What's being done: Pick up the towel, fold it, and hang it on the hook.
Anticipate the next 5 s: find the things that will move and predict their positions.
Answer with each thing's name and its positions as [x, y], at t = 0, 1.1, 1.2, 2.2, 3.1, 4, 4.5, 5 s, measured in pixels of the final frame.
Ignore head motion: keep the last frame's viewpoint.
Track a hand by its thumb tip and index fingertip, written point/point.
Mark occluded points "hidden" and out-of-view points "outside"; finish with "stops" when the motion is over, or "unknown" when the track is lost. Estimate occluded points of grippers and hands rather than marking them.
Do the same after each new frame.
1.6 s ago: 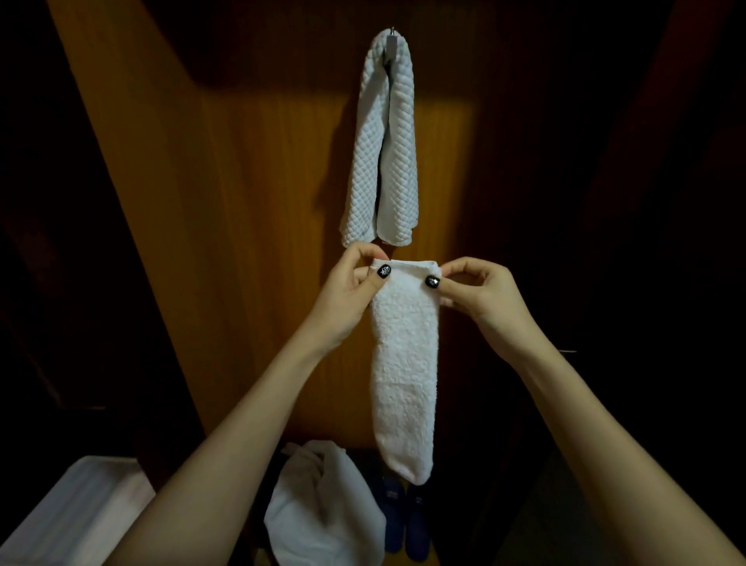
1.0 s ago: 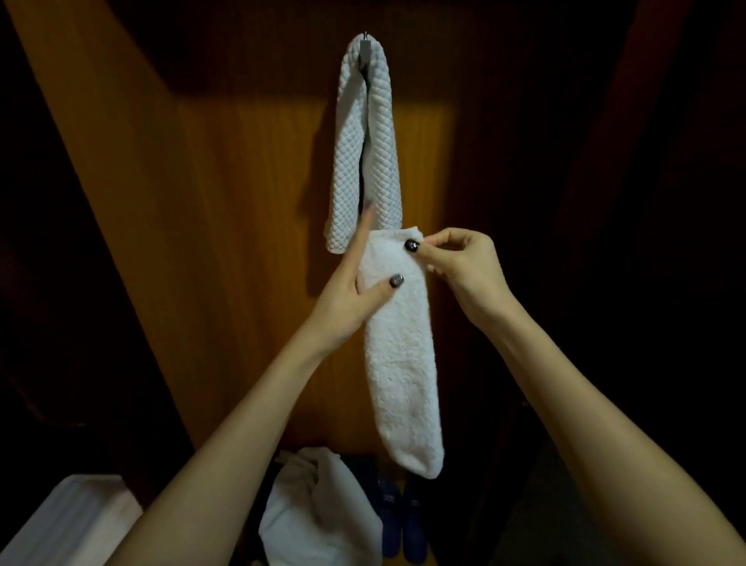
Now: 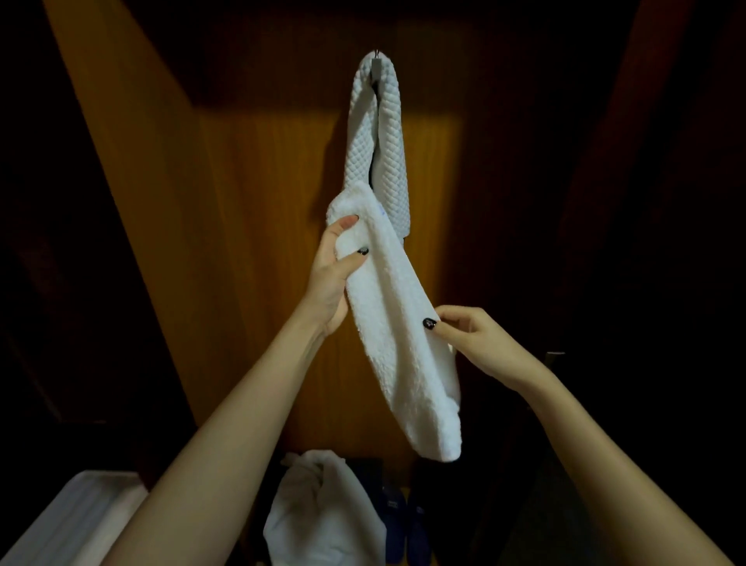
small white terry towel: [399, 324] [402, 329] [401, 333] [429, 253] [415, 283] [396, 274] [370, 175] [362, 16]
left hand: [371, 251]/[360, 219] [406, 262]/[418, 225] [412, 265]/[409, 217] [379, 334]/[375, 330] [320, 304]/[333, 291] [299, 278]/[293, 272] [275, 179]/[281, 163] [259, 29]/[257, 10]
right hand: [424, 319]/[411, 331] [434, 237]/[438, 228] [430, 238]/[424, 236] [492, 170]/[491, 136] [516, 235]/[519, 218] [487, 245]/[483, 239] [481, 186]/[474, 160] [491, 23]/outside

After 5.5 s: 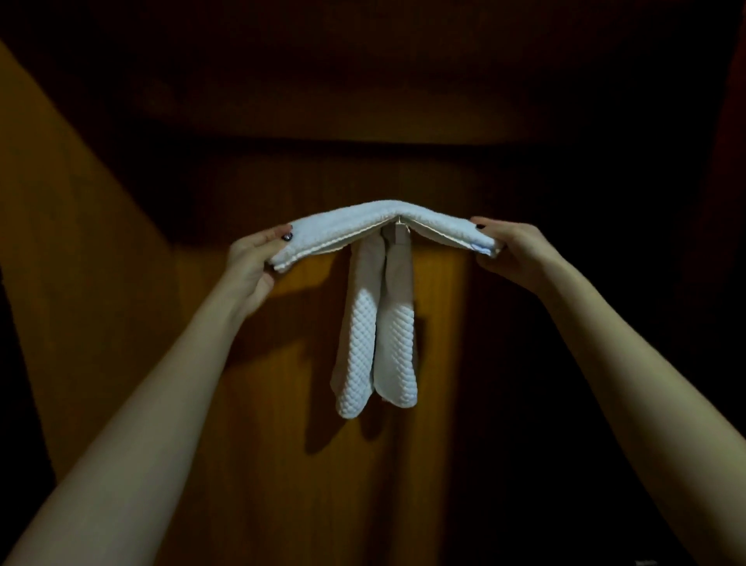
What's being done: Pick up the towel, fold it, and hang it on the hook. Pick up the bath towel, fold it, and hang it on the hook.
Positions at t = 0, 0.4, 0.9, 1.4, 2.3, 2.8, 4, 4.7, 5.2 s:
small white terry towel: [388, 218] [382, 238] [396, 259] [412, 383] stops
left hand: [286, 248]/[292, 233] [353, 304]/[348, 279] [368, 305]/[357, 290] [357, 471]/[335, 424] unknown
right hand: [477, 237]/[468, 223] [415, 315]/[404, 299] [422, 316]/[419, 302] [408, 466]/[409, 420] outside unknown

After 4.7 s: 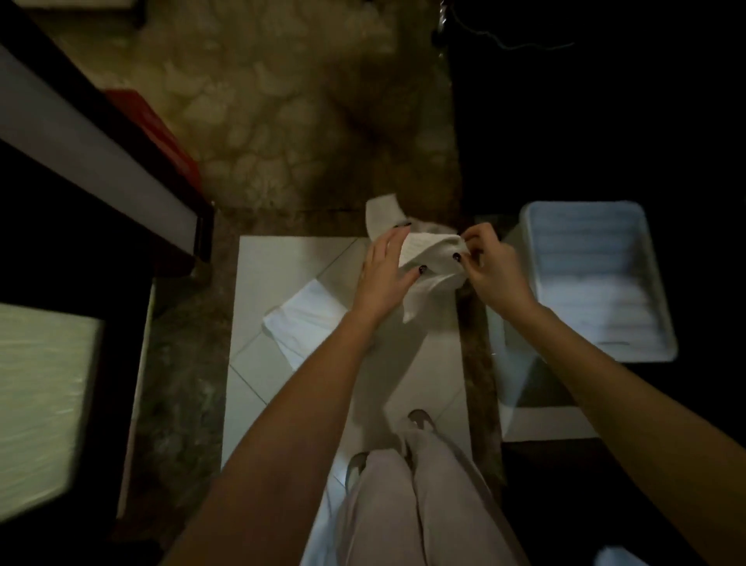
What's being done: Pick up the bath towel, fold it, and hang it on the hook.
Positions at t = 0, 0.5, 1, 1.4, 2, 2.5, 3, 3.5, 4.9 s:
white waffle-textured bath towel: [420, 254] [512, 388] outside hidden hidden hidden hidden hidden hidden
left hand: [422, 265]/[406, 229] [606, 315]/[588, 303] unknown
right hand: [457, 255]/[462, 240] outside unknown

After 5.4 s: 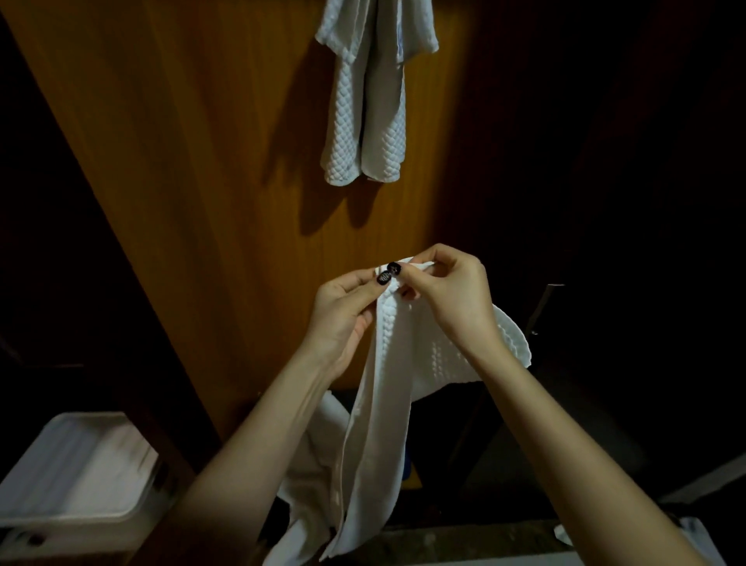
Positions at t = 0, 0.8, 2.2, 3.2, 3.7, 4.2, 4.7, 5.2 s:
white waffle-textured bath towel: [387, 397] [331, 371] [403, 409] [368, 411] [392, 393] [419, 364] [396, 333] [402, 313]
left hand: [387, 278]/[396, 273] [302, 218]/[309, 209] [384, 251]/[382, 253] [365, 256]/[347, 220] [350, 249]/[358, 232] [420, 217]/[412, 167] [404, 143]/[391, 84] [359, 226]/[354, 214]
right hand: [397, 265]/[404, 274] [466, 293]/[475, 306] [428, 276]/[424, 267] [383, 240]/[397, 250] [411, 220]/[427, 205] [475, 142]/[528, 49] [421, 228]/[409, 193] [419, 167]/[417, 122]

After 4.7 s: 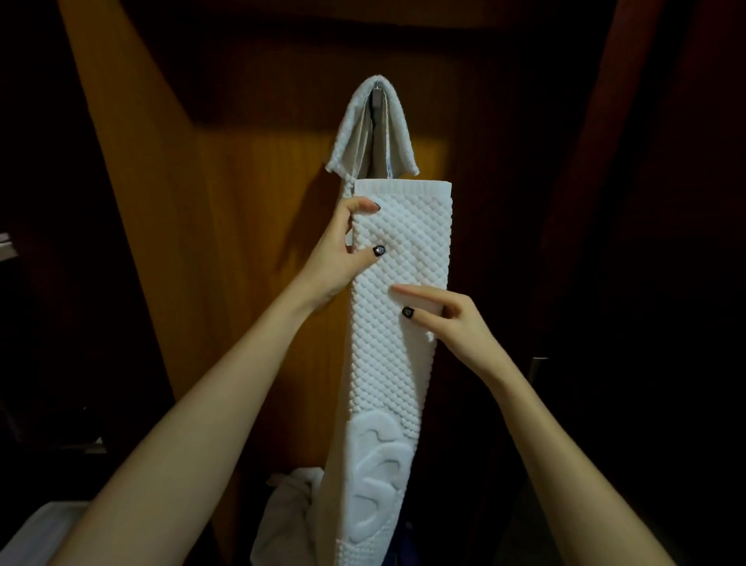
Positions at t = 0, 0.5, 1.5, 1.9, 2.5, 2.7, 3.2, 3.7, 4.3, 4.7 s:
white waffle-textured bath towel: [387, 403] [394, 385] [471, 356] [473, 379] [468, 348] [475, 345] [465, 355] [413, 356] [350, 203] [327, 94]
left hand: [389, 250]/[378, 210] [357, 309]/[353, 300] [443, 344]/[428, 303] [436, 374]/[448, 361] [446, 381]/[430, 362] [444, 377]/[427, 379] [429, 416]/[438, 397] [361, 392]/[375, 387] [294, 240]/[284, 230] [266, 106]/[265, 96]
right hand: [406, 312]/[395, 286] [402, 265]/[399, 234] [500, 206]/[499, 173] [519, 224]/[518, 194] [508, 216]/[511, 186] [527, 213]/[530, 185] [551, 202]/[557, 174] [553, 192]/[546, 168] [560, 100]/[558, 51] [523, 37]/outside

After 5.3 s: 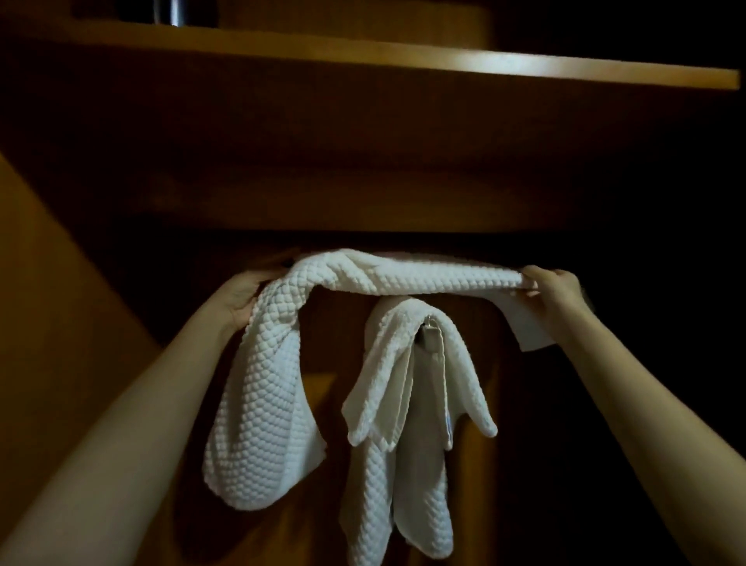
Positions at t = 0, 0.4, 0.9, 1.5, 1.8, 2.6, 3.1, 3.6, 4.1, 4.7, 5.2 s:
white waffle-textured bath towel: [332, 274] [362, 298] [365, 367] [348, 358] [374, 317] [356, 380] [364, 378] [367, 383] [469, 385] [474, 393] [438, 425]
right hand: [517, 274]/[521, 277] [514, 312]/[511, 313] [486, 322]/[468, 314] [449, 321]/[428, 304] [464, 295]/[444, 276] [469, 453]/[462, 428] [499, 506]/[479, 460] [461, 512]/[454, 485] [517, 505]/[513, 475] [523, 492]/[510, 453] [479, 525]/[453, 482]

